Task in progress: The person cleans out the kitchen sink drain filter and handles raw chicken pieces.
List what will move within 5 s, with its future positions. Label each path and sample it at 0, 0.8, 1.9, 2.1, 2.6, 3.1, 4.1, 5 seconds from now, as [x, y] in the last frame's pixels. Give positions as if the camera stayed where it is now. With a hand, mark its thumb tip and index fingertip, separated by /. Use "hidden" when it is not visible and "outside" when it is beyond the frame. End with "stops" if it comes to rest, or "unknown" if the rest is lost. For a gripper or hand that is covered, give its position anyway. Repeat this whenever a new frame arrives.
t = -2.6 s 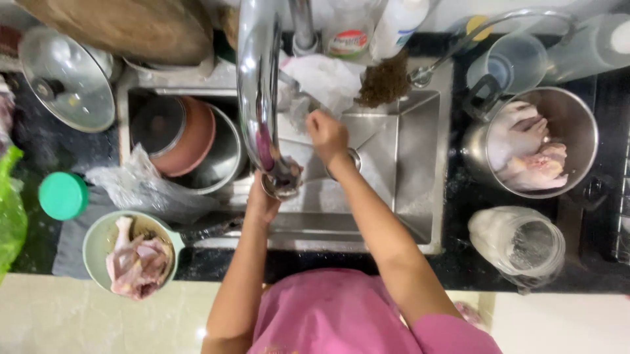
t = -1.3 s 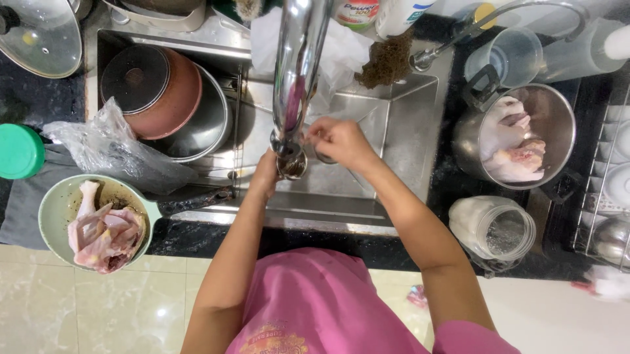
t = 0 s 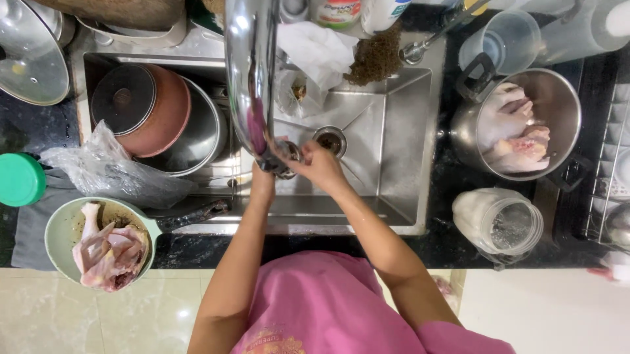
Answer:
round metal sink drain strainer: [286, 160] [286, 173] [286, 159] [286, 153] [290, 138] [287, 134] [294, 134] [299, 134]
left hand: [271, 146]/[285, 146] [273, 150]/[292, 144] [291, 145]/[297, 138] [283, 144]/[293, 135] [271, 121]/[293, 114] [286, 159]/[283, 117] [293, 129]/[297, 115] [283, 116]/[305, 109]
right hand: [290, 163]/[302, 151] [292, 184]/[288, 182] [291, 165]/[294, 165] [297, 147]/[298, 145] [289, 142]/[295, 141] [310, 96]/[308, 96] [309, 115]/[307, 110] [299, 134]/[302, 133]

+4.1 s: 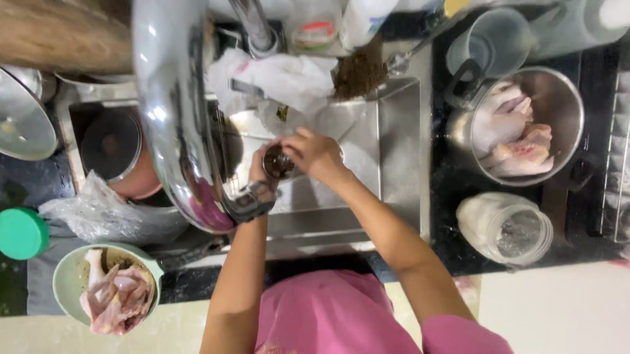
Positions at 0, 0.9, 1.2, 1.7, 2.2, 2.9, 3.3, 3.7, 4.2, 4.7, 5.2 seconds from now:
left hand: [276, 157]/[279, 141] [266, 142]/[289, 132] [264, 140]/[289, 129] [264, 138]/[286, 125] [262, 138]/[285, 125] [260, 147]/[270, 136] [254, 151]/[273, 139] [255, 151]/[275, 139] [259, 143]/[281, 135] [275, 148]/[296, 141] [261, 145]/[284, 139]
right hand: [290, 142]/[288, 136] [285, 160]/[287, 158] [280, 163]/[283, 158] [282, 150]/[286, 145] [280, 158]/[283, 154] [289, 126]/[291, 125] [285, 110]/[283, 107] [283, 115]/[281, 109] [293, 159]/[288, 152] [288, 175]/[292, 173] [293, 163]/[292, 164]

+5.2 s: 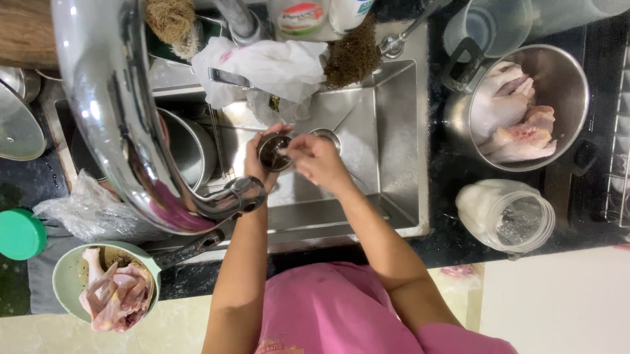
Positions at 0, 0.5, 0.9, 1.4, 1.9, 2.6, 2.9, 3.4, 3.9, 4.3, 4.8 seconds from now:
round metal sink drain strainer: [276, 151] [265, 157] [268, 157] [271, 157] [281, 157] [281, 154] [275, 155] [271, 161] [276, 160] [284, 165] [284, 158]
left hand: [256, 135]/[280, 129] [243, 145]/[267, 134] [245, 139]/[270, 131] [254, 139]/[277, 133] [268, 141]/[287, 133] [264, 140]/[286, 131] [256, 144]/[276, 132] [251, 149]/[272, 139] [255, 142]/[280, 135] [266, 144]/[288, 139] [265, 143]/[290, 134]
right hand: [288, 154]/[288, 155] [282, 105]/[272, 96] [285, 141]/[280, 136] [278, 165]/[277, 167] [281, 167]/[286, 171] [277, 157]/[280, 155] [284, 141]/[286, 138] [282, 109]/[276, 103] [288, 162]/[285, 158] [290, 176]/[290, 175] [282, 161]/[283, 159]

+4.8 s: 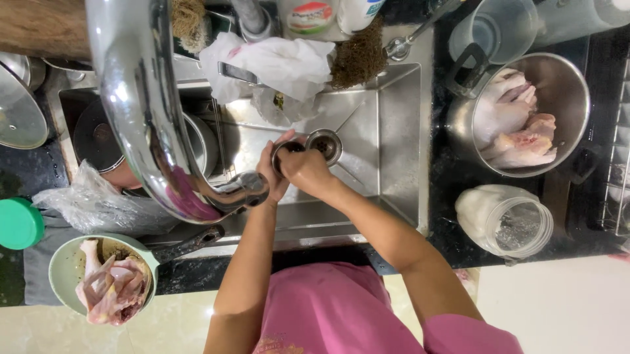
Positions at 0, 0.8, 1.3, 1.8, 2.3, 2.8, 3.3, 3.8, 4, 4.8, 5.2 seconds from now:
round metal sink drain strainer: [286, 157] [277, 160] [270, 163] [276, 160] [280, 162] [281, 171] [274, 180] [281, 173] [282, 173] [272, 183] [247, 178]
left hand: [268, 141]/[293, 133] [261, 145]/[283, 135] [250, 155]/[272, 146] [254, 151]/[274, 146] [266, 168]/[273, 166] [263, 174]/[267, 172] [264, 174]/[270, 177] [274, 182]/[270, 176] [269, 179]/[269, 174] [253, 182]/[256, 175] [241, 180]/[248, 177]
right hand: [284, 160]/[285, 158] [282, 154]/[284, 150] [282, 126]/[276, 118] [289, 174]/[284, 170] [297, 162]/[296, 150] [279, 192]/[275, 153] [275, 183]/[272, 176] [285, 177]/[283, 172] [287, 174]/[286, 168] [279, 111]/[274, 103] [300, 127]/[301, 123]

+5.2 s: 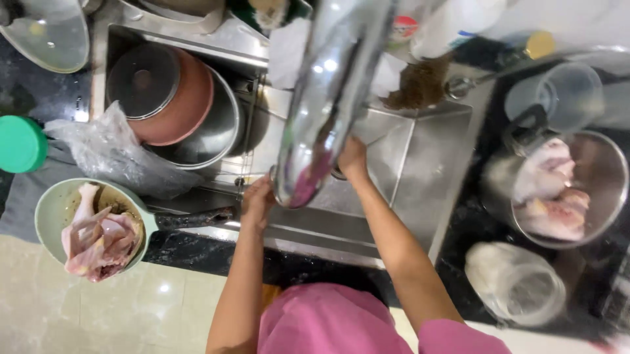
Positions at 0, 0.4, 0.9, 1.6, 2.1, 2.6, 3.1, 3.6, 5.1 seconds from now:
round metal sink drain strainer: [275, 178] [285, 201] [295, 200] [302, 196] [299, 196] [291, 179] hidden hidden [305, 199]
left hand: [269, 179]/[275, 177] [249, 198]/[258, 186] [254, 191]/[264, 182] [307, 197]/[307, 187] [308, 193]/[300, 188] [286, 173]/[299, 183] [269, 193]/[290, 179] [286, 191]/[298, 174] [295, 179]/[317, 179]
right hand: [339, 141]/[340, 138] [320, 141]/[324, 136] [326, 161]/[329, 160] [373, 179]/[374, 177] [379, 179]/[373, 176] [337, 197]/[332, 192] [358, 178]/[357, 176] [330, 193]/[330, 188] [320, 202]/[321, 196]

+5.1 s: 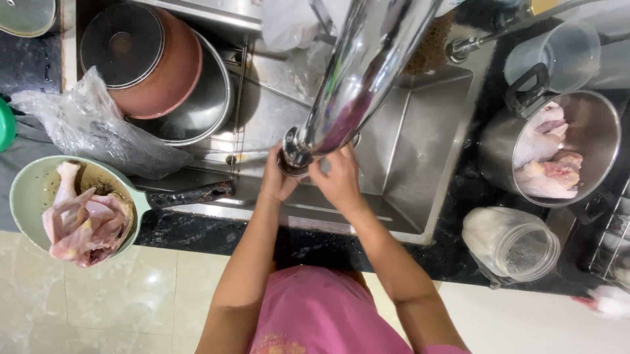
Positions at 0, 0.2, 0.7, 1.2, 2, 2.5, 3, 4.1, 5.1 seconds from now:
round metal sink drain strainer: [290, 162] [284, 161] [279, 155] [279, 145] [284, 157] [281, 161] hidden hidden [282, 161]
left hand: [279, 141]/[302, 141] [278, 141]/[298, 140] [266, 138]/[285, 139] [258, 137]/[278, 122] [274, 138]/[289, 139] [271, 139]/[293, 135] [267, 141]/[290, 133] [276, 145]/[291, 148] [272, 139]/[289, 139]
right hand: [308, 162]/[309, 155] [295, 170]/[297, 160] [292, 165]/[293, 163] [310, 164]/[310, 156] [285, 163]/[288, 163] [295, 166]/[296, 170] [288, 175]/[282, 166] [284, 162]/[284, 159] [293, 165]/[294, 167]

